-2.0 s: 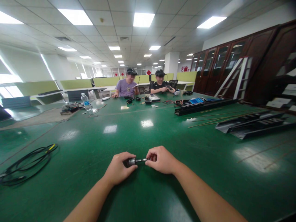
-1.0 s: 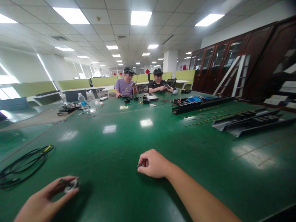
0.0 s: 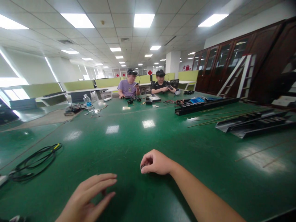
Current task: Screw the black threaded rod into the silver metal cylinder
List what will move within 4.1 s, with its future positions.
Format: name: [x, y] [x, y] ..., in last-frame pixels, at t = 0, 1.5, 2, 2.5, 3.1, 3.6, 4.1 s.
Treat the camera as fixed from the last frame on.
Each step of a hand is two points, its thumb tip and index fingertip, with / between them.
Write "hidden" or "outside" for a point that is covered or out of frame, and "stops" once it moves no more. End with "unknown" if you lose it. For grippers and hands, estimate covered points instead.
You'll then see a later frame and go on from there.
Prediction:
right hand: [141, 175]/[141, 170] [145, 177]/[140, 168] [145, 177]/[140, 168] [145, 176]/[140, 168] [148, 166]/[142, 157] [146, 166]/[142, 161] [144, 168]/[141, 164]

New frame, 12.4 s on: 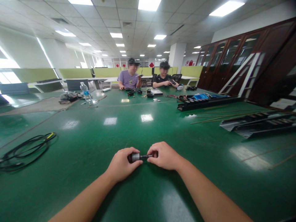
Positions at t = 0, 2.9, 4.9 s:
left hand: [141, 162]/[140, 155] [106, 205]/[114, 193] unknown
right hand: [149, 160]/[148, 158] [150, 189]/[143, 180] [152, 189]/[140, 174]

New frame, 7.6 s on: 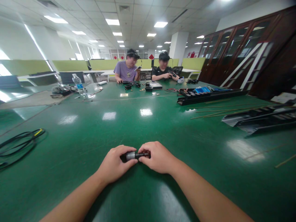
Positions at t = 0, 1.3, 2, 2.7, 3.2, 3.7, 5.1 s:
silver cylinder with black rod: [132, 155] [133, 157] [133, 157] [133, 157] [133, 156] [132, 154] [123, 146]
left hand: [136, 160]/[137, 152] [135, 163]/[138, 155] [136, 163]/[139, 156] [137, 163]/[139, 156] [138, 161]/[139, 154] [137, 159]/[137, 152] [131, 148]/[129, 142]
right hand: [141, 159]/[138, 157] [141, 162]/[140, 160] [142, 164]/[139, 160] [142, 164]/[139, 160] [140, 163]/[139, 157] [141, 158]/[140, 156] [148, 152]/[148, 152]

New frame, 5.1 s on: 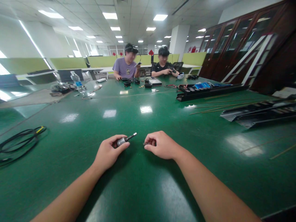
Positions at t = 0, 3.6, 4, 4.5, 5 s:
right hand: [146, 147]/[146, 147] [144, 170]/[136, 157] [143, 152]/[139, 138] [140, 151]/[136, 144] [139, 149]/[136, 146]

